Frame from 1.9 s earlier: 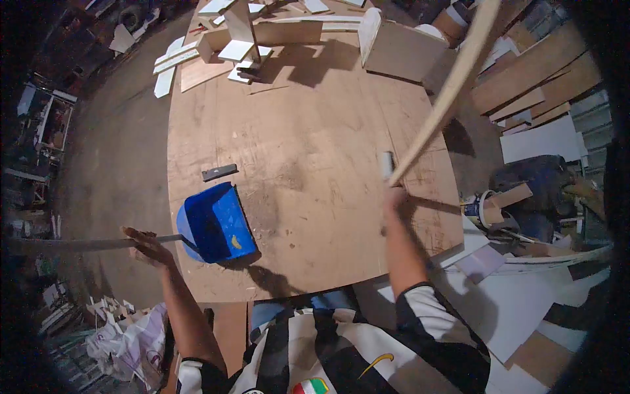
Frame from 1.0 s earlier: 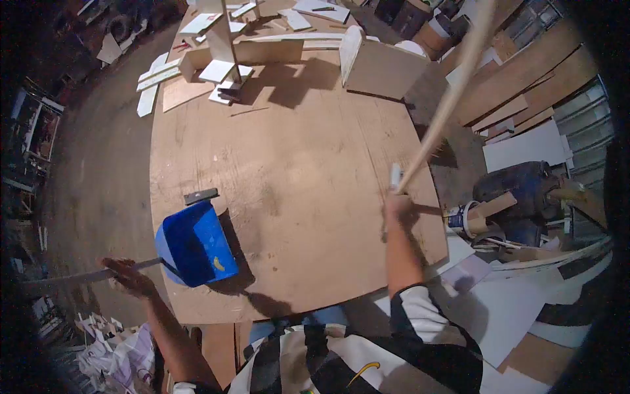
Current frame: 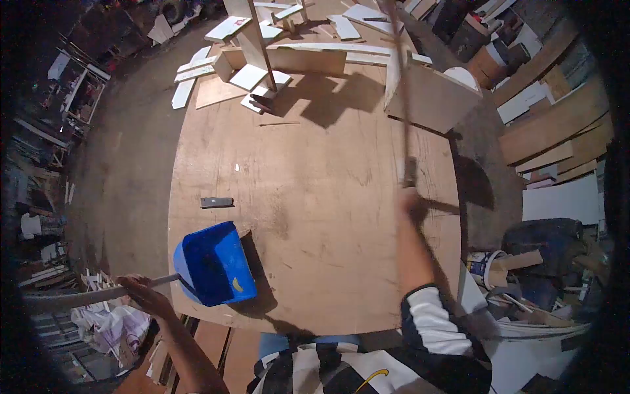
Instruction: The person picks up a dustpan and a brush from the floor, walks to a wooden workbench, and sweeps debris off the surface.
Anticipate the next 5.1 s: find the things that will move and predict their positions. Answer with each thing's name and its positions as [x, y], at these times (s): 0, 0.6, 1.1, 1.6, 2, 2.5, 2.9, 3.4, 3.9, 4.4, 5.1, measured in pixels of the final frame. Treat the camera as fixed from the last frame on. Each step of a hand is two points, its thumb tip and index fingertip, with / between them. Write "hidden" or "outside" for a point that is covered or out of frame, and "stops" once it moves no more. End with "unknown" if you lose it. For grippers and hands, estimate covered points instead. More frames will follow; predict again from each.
blue long-handled dustpan: [214, 264] [194, 254] [182, 257] [178, 256] [178, 257] [182, 247] stops
brush with long wooden handle: [408, 148] [372, 104] [257, 144] [227, 146] [238, 147] [283, 171] [275, 189] [308, 188] [385, 168] [390, 107] [241, 122]
small dark flat bar: [217, 202] [217, 202] [217, 202] [217, 202] [217, 202] [217, 202] [216, 203] [234, 179] [312, 151] [326, 148] [238, 114]
left hand: [124, 282]/[117, 269] [125, 285]/[113, 271] [118, 284]/[110, 273] [115, 271]/[125, 273] [112, 254]/[119, 258] [142, 270]/[130, 273] [205, 215]/[205, 207] [230, 194]/[228, 186] [312, 162]/[309, 154] [314, 155]/[309, 148] [167, 108]/[175, 86]
right hand: [390, 185]/[397, 198] [365, 131]/[370, 135] [262, 170]/[264, 169] [255, 159]/[258, 156] [233, 177]/[240, 171] [241, 180]/[247, 168] [231, 195]/[236, 182] [259, 190]/[264, 179] [336, 164]/[340, 154] [347, 109]/[352, 102] [288, 133]/[291, 132]

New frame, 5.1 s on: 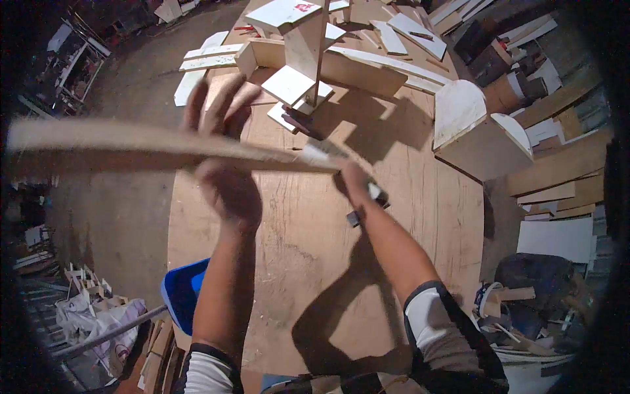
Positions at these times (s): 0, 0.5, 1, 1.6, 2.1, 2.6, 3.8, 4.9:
brush with long wooden handle: [290, 162] [232, 222] [269, 256] [456, 250] [440, 217] [427, 188] [376, 287] [505, 349]
small dark flat bar: [358, 215] [358, 215] [358, 248] [453, 203] [428, 182] [409, 149] stops
left hand: [192, 185]/[197, 105] [98, 389]/[83, 319] outside/[105, 348] outside outside/[389, 349] [466, 314]/[490, 229] [274, 378]/[305, 346] [535, 347]/[532, 324]
right hand: [331, 165]/[332, 163] [300, 181]/[300, 162] [366, 240]/[367, 228] [404, 203]/[407, 179] [445, 193]/[442, 186] [422, 186]/[421, 169] [399, 270]/[402, 256] unknown

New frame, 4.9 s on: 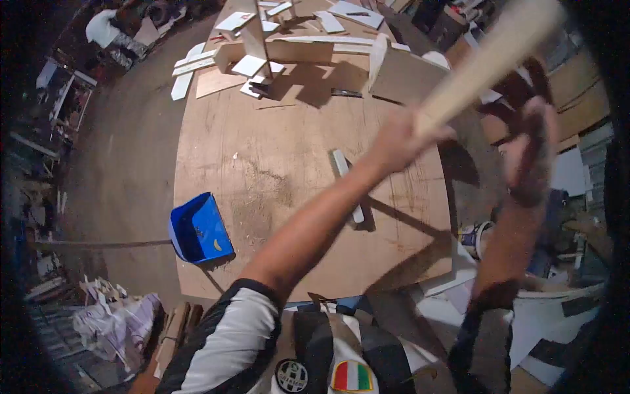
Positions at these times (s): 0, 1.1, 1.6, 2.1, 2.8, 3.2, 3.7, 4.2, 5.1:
brush with long wooden handle: [404, 148] [447, 204] [447, 249] [415, 271] [317, 271] [418, 284] [437, 226] [501, 129] [463, 131]
left hand: [438, 138]/[422, 123] [410, 214]/[402, 209] [430, 253]/[427, 240] [401, 263]/[395, 247] [316, 258]/[312, 248] [415, 286]/[410, 272] [427, 231]/[418, 220] [477, 139]/[474, 133] [447, 143]/[439, 137]
right hand: [516, 97]/[494, 73] [556, 148]/[566, 139] [580, 215]/[584, 206] [601, 251]/[603, 245] [469, 282]/[492, 265] [591, 265]/[592, 270] [574, 218]/[574, 217] [563, 107]/[562, 94] [555, 66]/[554, 51]

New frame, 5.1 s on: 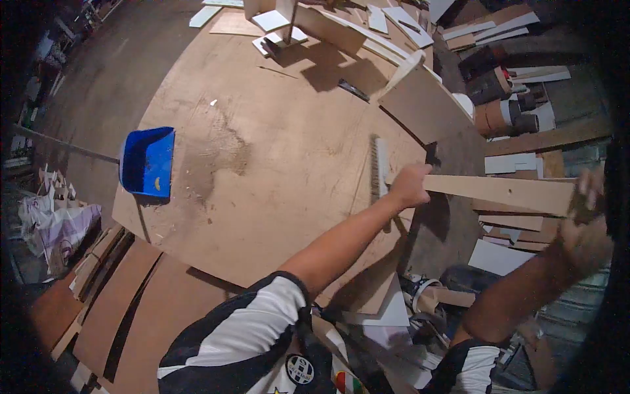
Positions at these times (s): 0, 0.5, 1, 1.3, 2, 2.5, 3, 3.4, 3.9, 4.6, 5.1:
brush with long wooden handle: [453, 185] [233, 146] [155, 124] [135, 77] [341, 81] [302, 55] [138, 23] [165, 25] [197, 36] [205, 35] [234, 39]
left hand: [430, 189]/[424, 178] [277, 163]/[273, 150] [225, 140]/[222, 134] [215, 83]/[211, 86] [360, 100]/[353, 90] [318, 98]/[317, 93] [191, 48]/[192, 44] [186, 43]/[186, 40] [172, 55]/[172, 55] [169, 47]/[170, 45] [98, 169]/[93, 161]

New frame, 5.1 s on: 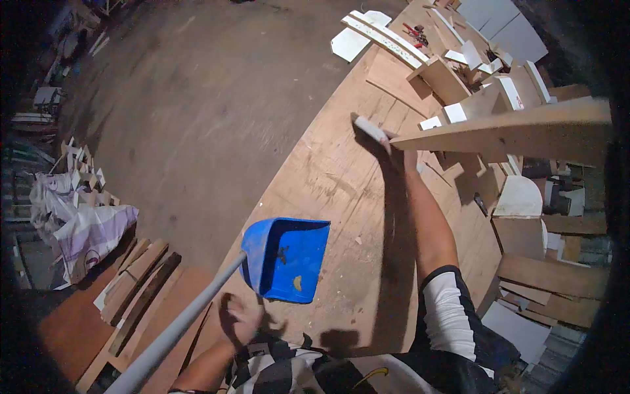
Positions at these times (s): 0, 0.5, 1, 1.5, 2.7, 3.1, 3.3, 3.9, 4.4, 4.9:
blue long-handled dustpan: [285, 258] [280, 260] [236, 270] [242, 293] [185, 258] [196, 230] [203, 226] [212, 223] [227, 214] [232, 217]
brush with long wooden handle: [433, 140] [430, 184] [366, 126] [439, 206] [429, 243] [391, 252] [434, 288] [406, 371] [382, 318] [349, 349]
left hand: [265, 320]/[246, 304] [208, 303]/[218, 290] [141, 297]/[156, 293] [139, 333]/[156, 335] [75, 260]/[91, 268] [101, 195]/[111, 199] [113, 187]/[124, 191] [130, 189]/[140, 186] [154, 175]/[161, 168] [160, 172]/[165, 185]
right hand: [384, 141]/[387, 135] [371, 187]/[370, 178] [341, 172]/[348, 168] [392, 226]/[387, 218] [380, 259]/[387, 257] [354, 278]/[362, 276] [383, 297]/[391, 292] [381, 338]/[391, 335] [335, 305]/[346, 306] [310, 307]/[321, 308]

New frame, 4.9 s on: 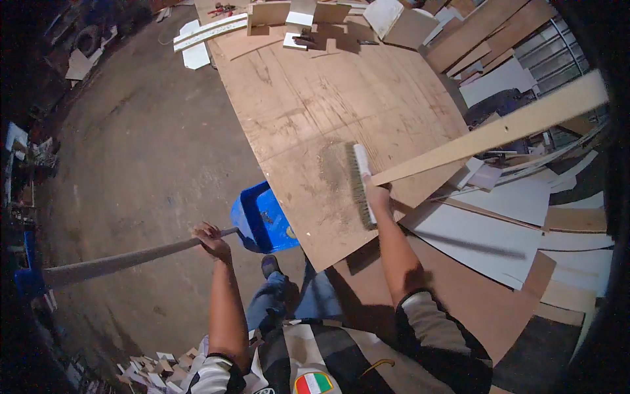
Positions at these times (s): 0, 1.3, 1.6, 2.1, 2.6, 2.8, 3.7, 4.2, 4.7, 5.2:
blue long-handled dustpan: [262, 220] [260, 223] [261, 218] [260, 212] [257, 216] [255, 218] [253, 220] [252, 221] [252, 215] [253, 205]
brush with long wooden handle: [413, 165] [382, 181] [395, 141] [295, 130] [318, 145] [322, 154] [313, 152] [313, 156] [339, 169] [278, 128]
left hand: [193, 231]/[206, 234] [203, 223]/[211, 227] [203, 224]/[211, 227] [203, 226]/[216, 231] [208, 218]/[219, 225] [205, 217]/[219, 224] [211, 220]/[226, 228] [212, 223]/[226, 231] [199, 217]/[213, 224] [193, 202]/[205, 209]
right hand: [365, 177]/[370, 173] [332, 198]/[340, 191] [355, 165]/[363, 168] [331, 145]/[335, 152] [290, 187]/[297, 181] [287, 189]/[293, 180] [273, 189]/[283, 193] [273, 189]/[281, 185] [287, 187]/[294, 173] [291, 161]/[296, 158]

